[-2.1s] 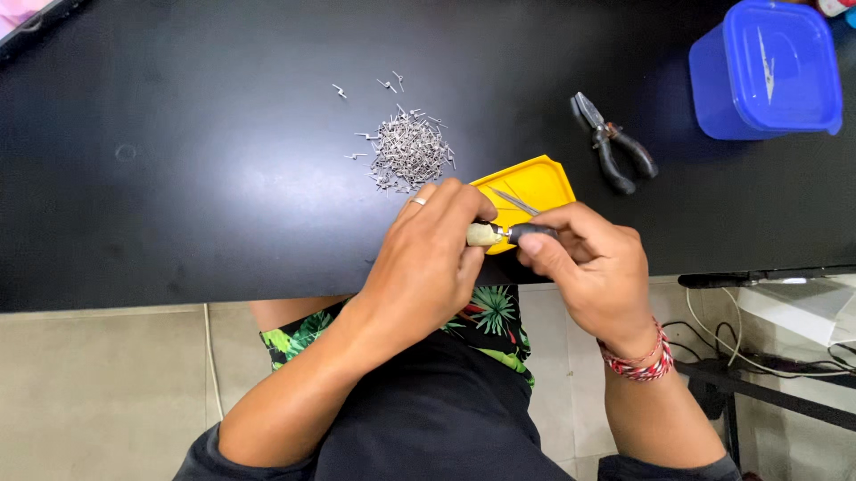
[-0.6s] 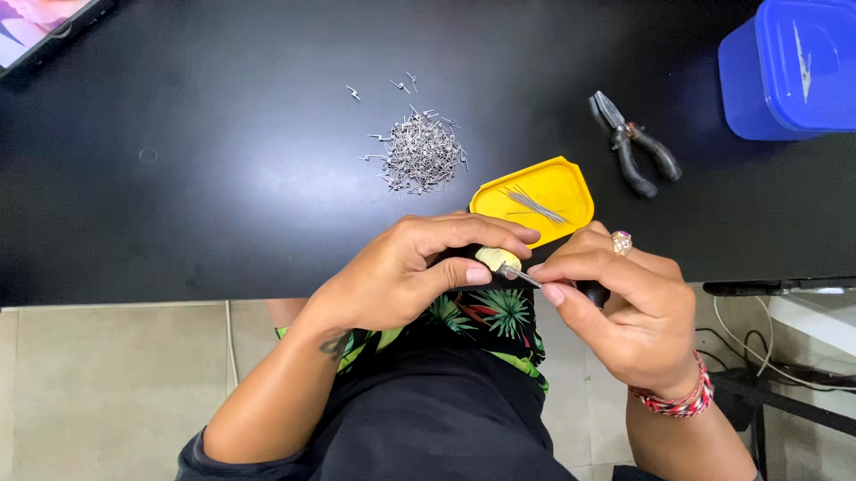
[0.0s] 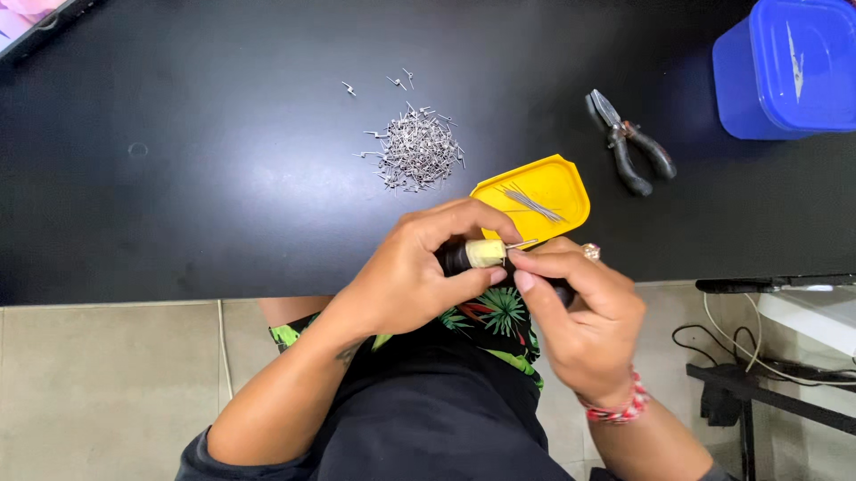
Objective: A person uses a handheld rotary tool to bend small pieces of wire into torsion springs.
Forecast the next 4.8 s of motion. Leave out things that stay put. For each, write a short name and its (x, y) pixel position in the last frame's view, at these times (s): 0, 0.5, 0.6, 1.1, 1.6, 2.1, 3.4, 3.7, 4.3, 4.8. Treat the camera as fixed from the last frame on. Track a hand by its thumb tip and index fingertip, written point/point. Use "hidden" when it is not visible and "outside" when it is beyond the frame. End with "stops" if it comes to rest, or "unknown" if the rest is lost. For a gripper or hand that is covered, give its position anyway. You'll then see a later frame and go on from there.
black-handled mandrel tool with yellow taped tip: (473, 254) (470, 244) (474, 246) (481, 249) (487, 243) (499, 244) (445, 217) (485, 250) (471, 249) (466, 243)
black cylindrical winding tool: (560, 290) (553, 239) (546, 244) (532, 244) (525, 242) (536, 243) (583, 222) (577, 287) (554, 287) (557, 242)
thin piece of wire: (510, 263) (497, 245) (501, 247) (506, 248) (505, 243) (513, 242) hidden hidden hidden hidden
thin piece of wire: hidden hidden hidden hidden hidden hidden hidden (525, 266) (508, 253) (499, 247)
left hand: (500, 275)/(506, 245) (482, 255)/(496, 239) (485, 256)/(498, 241) (485, 265)/(495, 239) (477, 249)/(502, 227) (487, 243)/(517, 223) (464, 234)/(461, 194) (486, 260)/(517, 237) (495, 265)/(504, 238) (478, 257)/(493, 237)
right hand: (515, 273)/(510, 265) (546, 252)/(549, 226) (539, 252)/(537, 236) (533, 256)/(533, 232) (534, 238)/(541, 253) (548, 225)/(548, 264) (557, 210)/(558, 219) (545, 261)/(549, 272) (516, 262)/(510, 259) (550, 248)/(543, 234)

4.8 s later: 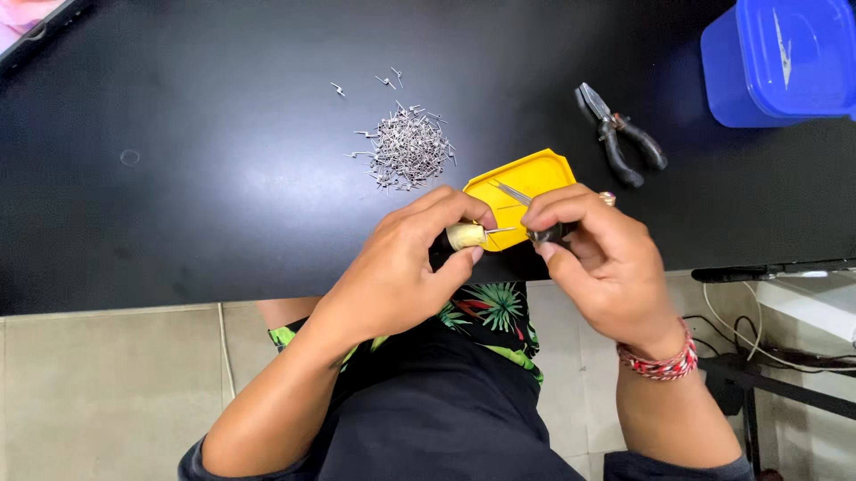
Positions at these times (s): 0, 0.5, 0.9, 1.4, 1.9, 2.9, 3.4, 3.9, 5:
black-handled mandrel tool with yellow taped tip: (457, 238) (466, 253) (464, 251) (467, 247) (477, 258) (487, 242) (483, 235) (410, 161) (472, 242)
black cylindrical winding tool: (548, 234) (547, 275) (544, 283) (557, 239) (527, 254) (527, 239) (531, 232) (618, 195) (570, 270)
thin piece of wire: (491, 240) (511, 254) (506, 255) (495, 249) (505, 265) (502, 237) (502, 232) hidden hidden
left hand: (470, 251)/(484, 231) (492, 276)/(504, 246) (492, 268)/(504, 244) (480, 260)/(495, 242) (482, 274)/(492, 251) (472, 244)/(501, 230) (470, 236)/(495, 221) (444, 181)/(434, 160) (476, 251)/(503, 229)
right hand: (541, 240)/(534, 227) (518, 254)/(520, 260) (517, 255)/(515, 260) (547, 258)/(559, 229) (527, 265)/(534, 245) (530, 242)/(542, 247) (518, 244)/(533, 222) (579, 203)/(588, 181) (540, 240)/(544, 254)

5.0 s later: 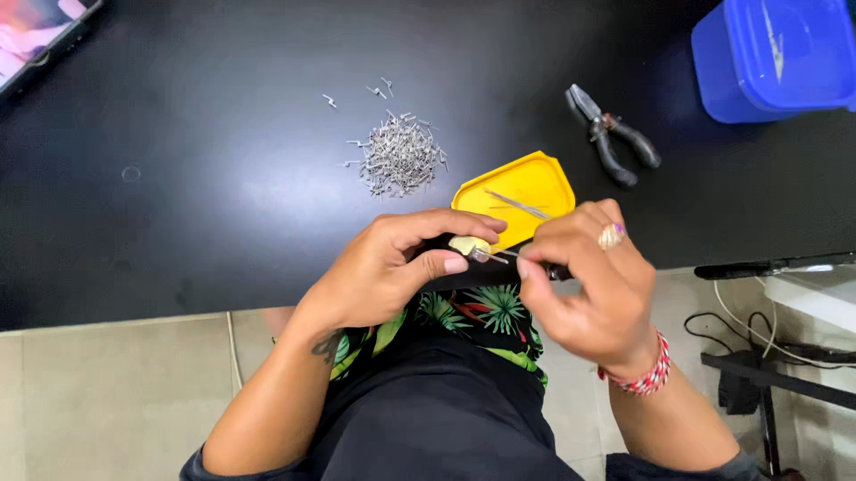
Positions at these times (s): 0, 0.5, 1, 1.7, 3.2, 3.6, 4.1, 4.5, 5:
black-handled mandrel tool with yellow taped tip: (460, 246) (465, 246) (449, 240) (467, 249) (471, 235) (423, 199) (411, 210) (467, 250) (471, 252)
black cylindrical winding tool: (558, 271) (544, 287) (523, 256) (515, 246) (524, 231) (619, 189) (561, 218) (564, 280) (562, 279)
thin piece of wire: (506, 254) (501, 258) (477, 237) (493, 264) (495, 231) hidden hidden hidden hidden
left hand: (464, 255)/(491, 232) (469, 258)/(499, 237) (462, 250)/(481, 231) (468, 260)/(482, 241) (455, 240)/(479, 219) (451, 214)/(441, 185) (438, 226)/(424, 186) (470, 263)/(497, 234) (475, 265)/(507, 244)
right hand: (528, 243)/(532, 256) (513, 255)/(512, 265) (503, 253)/(506, 239) (514, 261)/(524, 235) (512, 238)/(519, 230) (588, 195)/(600, 173) (536, 200)/(537, 209) (525, 262)/(534, 272) (516, 277)/(511, 269)

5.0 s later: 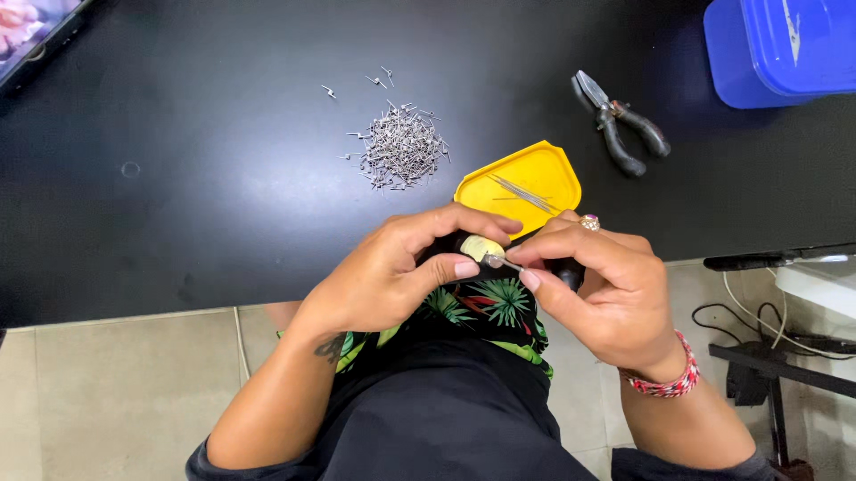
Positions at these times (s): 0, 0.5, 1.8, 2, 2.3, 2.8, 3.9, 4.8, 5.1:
black-handled mandrel tool with yellow taped tip: (472, 247) (446, 234) (478, 240) (482, 244) (479, 240) (481, 233) (413, 198) (479, 245) (468, 246)
black cylindrical winding tool: (566, 274) (525, 239) (520, 235) (520, 238) (523, 234) (531, 228) (558, 215) (574, 286) (559, 285)
thin piece of wire: (512, 265) (475, 231) (493, 237) (498, 242) (493, 233) (499, 227) hidden hidden hidden
thin piece of wire: hidden hidden hidden hidden hidden hidden hidden (518, 260) (501, 252)
left hand: (477, 260)/(509, 238) (466, 247)/(476, 227) (464, 240)/(490, 228) (462, 240)/(493, 223) (468, 234)/(494, 225) (470, 234)/(490, 219) (441, 227)/(429, 175) (481, 256)/(515, 234) (492, 263)/(492, 234)
right hand: (519, 272)/(513, 264) (518, 255)/(514, 232) (516, 248)/(534, 249) (532, 224)/(532, 257) (518, 244)/(531, 224) (521, 234)/(529, 225) (539, 196)/(538, 200) (532, 258)/(528, 268) (514, 259)/(503, 256)

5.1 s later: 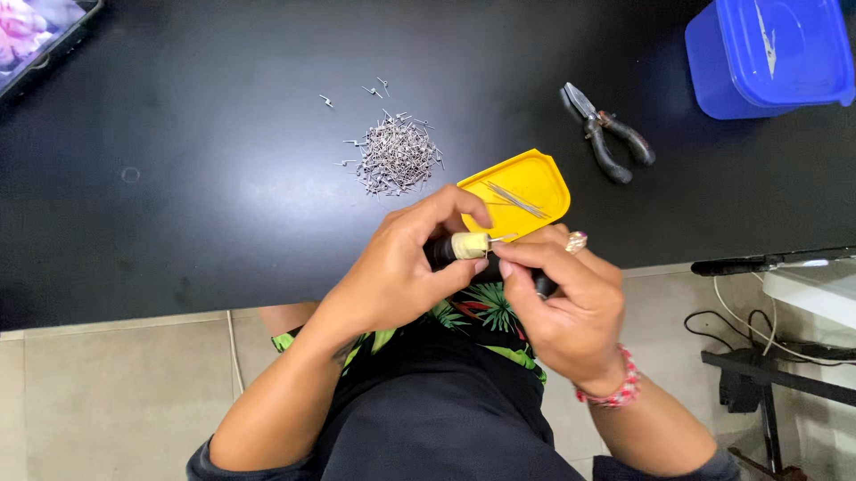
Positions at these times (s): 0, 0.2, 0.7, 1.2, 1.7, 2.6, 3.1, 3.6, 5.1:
black-handled mandrel tool with yellow taped tip: (457, 247) (454, 241) (455, 239) (463, 245) (470, 247) (478, 235) (464, 220) (350, 167) (464, 252)
black cylindrical winding tool: (544, 283) (530, 278) (526, 226) (507, 243) (506, 243) (513, 233) (542, 213) (548, 209) hidden
thin piece of wire: (490, 253) (482, 241) (483, 246) (486, 257) (488, 245) (491, 232) (499, 217) hidden hidden
left hand: (481, 263)/(481, 235) (470, 252)/(487, 232) (462, 249)/(476, 233) (468, 256)/(479, 242) (463, 257)/(480, 226) (464, 235)/(491, 220) (471, 235)/(477, 201) (372, 184)/(323, 189) (464, 259)/(498, 243)
right hand: (501, 259)/(491, 256) (504, 249)/(495, 246) (527, 234)/(519, 228) (507, 251)/(502, 243) (515, 232)/(520, 251) (516, 216)/(526, 251) (530, 227)/(533, 204) (521, 208)/(532, 192) (519, 277)/(501, 265)

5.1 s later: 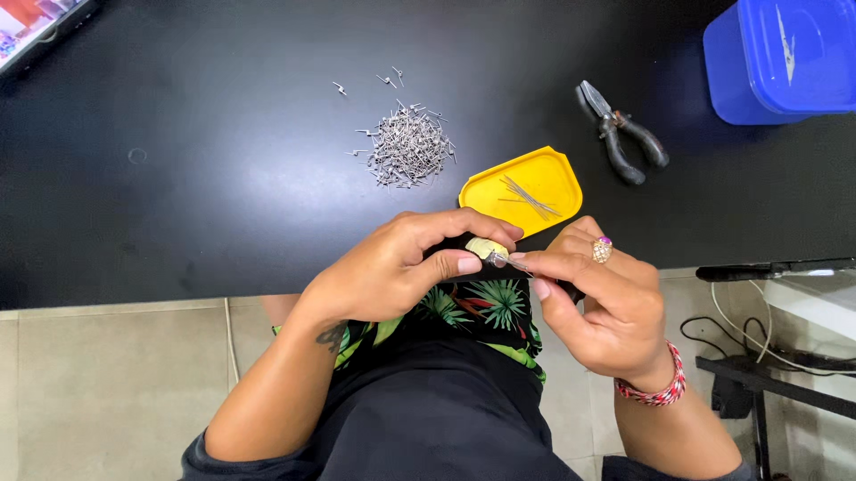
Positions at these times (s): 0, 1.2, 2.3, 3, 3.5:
black-handled mandrel tool with yellow taped tip: (479, 249) (461, 236) (471, 240) (470, 249) (489, 250)
black cylindrical winding tool: hidden (554, 229) (521, 235) (517, 249) (526, 247)
thin piece of wire: (518, 265) (489, 234) (496, 248) (495, 269) (504, 263)
left hand: (479, 256)/(513, 241) (475, 247)/(488, 228) (479, 251)/(491, 236) (477, 262)/(486, 251) (475, 253)/(497, 237)
right hand: (534, 275)/(516, 263) (551, 246)/(554, 220) (522, 246)/(520, 233) (520, 262)/(514, 253) (538, 228)/(525, 259)

